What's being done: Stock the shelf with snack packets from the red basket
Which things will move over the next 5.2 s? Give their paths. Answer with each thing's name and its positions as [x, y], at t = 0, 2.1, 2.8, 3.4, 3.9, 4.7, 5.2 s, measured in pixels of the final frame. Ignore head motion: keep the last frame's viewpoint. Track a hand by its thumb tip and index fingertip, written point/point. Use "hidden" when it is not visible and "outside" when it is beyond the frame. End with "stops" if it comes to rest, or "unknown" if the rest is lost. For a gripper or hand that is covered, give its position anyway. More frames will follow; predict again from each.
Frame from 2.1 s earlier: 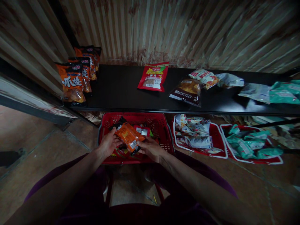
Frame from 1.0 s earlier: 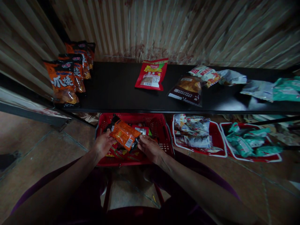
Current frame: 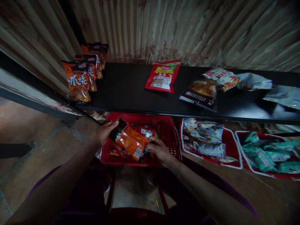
orange and black snack packet: [130, 141] [132, 143] [137, 140] [133, 144] [132, 147] stops
right hand: [146, 146]/[149, 146] [135, 159]/[135, 134] [144, 146]/[139, 142] [142, 146]/[134, 147] [139, 150]/[133, 151] [138, 155]/[133, 145] [138, 154]/[134, 147]

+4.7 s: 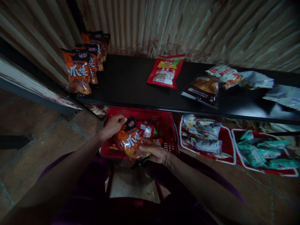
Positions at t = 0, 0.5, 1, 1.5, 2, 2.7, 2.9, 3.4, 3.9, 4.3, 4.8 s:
orange and black snack packet: [131, 141] [132, 141] [133, 137] [130, 134] [126, 133] [127, 132] [129, 132] stops
left hand: [127, 120]/[126, 124] [128, 119]/[127, 123] [122, 122]/[126, 128] [129, 134]/[131, 133] [126, 131]/[126, 131] [127, 129]/[127, 128] [129, 128]/[129, 128] [130, 128]/[131, 127] [129, 127]/[132, 128] stops
right hand: [139, 148]/[134, 139] [138, 148]/[134, 141] [138, 142]/[133, 139] [134, 139]/[131, 136] [133, 139]/[133, 134] [133, 143]/[135, 140] [135, 143]/[136, 142] [136, 147]/[136, 140] [135, 147]/[137, 143] stops

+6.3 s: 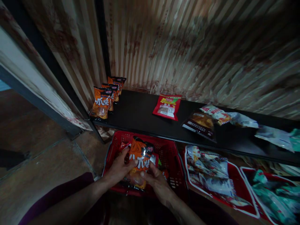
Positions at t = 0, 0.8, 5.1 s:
orange and black snack packet: [141, 161] [139, 93] [131, 89]
orange and black snack packet: hidden [135, 151] [135, 159]
left hand: [136, 160]/[133, 149] [128, 102]/[128, 97] unknown
right hand: [142, 172]/[140, 159] [139, 97]/[143, 93] [144, 180]/[140, 175]

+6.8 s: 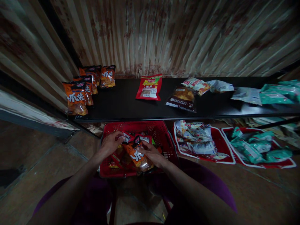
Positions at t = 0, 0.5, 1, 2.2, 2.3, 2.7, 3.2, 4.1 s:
orange and black snack packet: [138, 156] [139, 154] [132, 147] [131, 144] [131, 144] [135, 142] [136, 143] [130, 143]
left hand: [124, 138]/[125, 137] [130, 139]/[130, 144] [123, 134]/[124, 139] [118, 130]/[116, 134] [118, 130]/[115, 134] [121, 129]/[120, 132] [125, 134]/[124, 136] [117, 133]/[118, 136]
right hand: [137, 148]/[136, 143] [138, 148]/[134, 143] [146, 151]/[144, 147] [145, 148]/[146, 150] [146, 148]/[145, 151] [150, 145]/[149, 146] [150, 145]/[152, 147] [144, 151]/[146, 152]

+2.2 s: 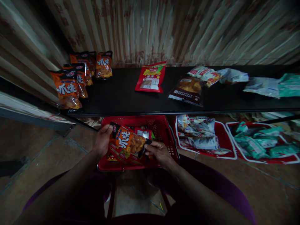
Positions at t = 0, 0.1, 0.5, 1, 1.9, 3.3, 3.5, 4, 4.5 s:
orange and black snack packet: [129, 141] [129, 140] [134, 139] [135, 139] [129, 139] [139, 137] [138, 135] [135, 135] [133, 136]
left hand: [115, 126]/[113, 130] [115, 125]/[113, 130] [119, 124]/[118, 127] [122, 130]/[122, 132] [115, 129]/[116, 131] [130, 141]/[135, 142] [132, 140]/[135, 140] [134, 141]/[133, 140] [132, 142]/[131, 140]
right hand: [145, 145]/[145, 147] [145, 145]/[144, 148] [150, 142]/[148, 142] [150, 142]/[151, 143] [143, 148]/[145, 149] [142, 151]/[146, 152] [139, 153]/[143, 154] [136, 154]/[139, 156] [136, 154]/[136, 156]

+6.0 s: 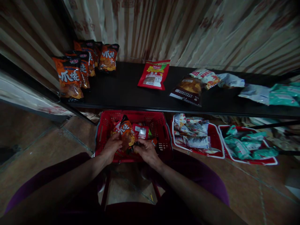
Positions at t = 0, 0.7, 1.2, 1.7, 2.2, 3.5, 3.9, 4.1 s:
orange and black snack packet: [126, 134] [127, 133] [130, 142] [133, 148] [134, 150] [129, 142] [131, 142] [131, 143]
left hand: [124, 140]/[122, 134] [129, 138]/[129, 137] [129, 150]/[129, 139] [130, 158]/[132, 145] [134, 158]/[136, 150] [131, 147]/[132, 142] [130, 144]/[133, 142] [130, 143]/[133, 141]
right hand: [134, 147]/[133, 147] [127, 157]/[124, 154] [144, 126]/[144, 123] [140, 130]/[140, 129] [139, 129]/[140, 129] [140, 130]/[139, 129] [137, 134]/[136, 131] [136, 134]/[135, 132]

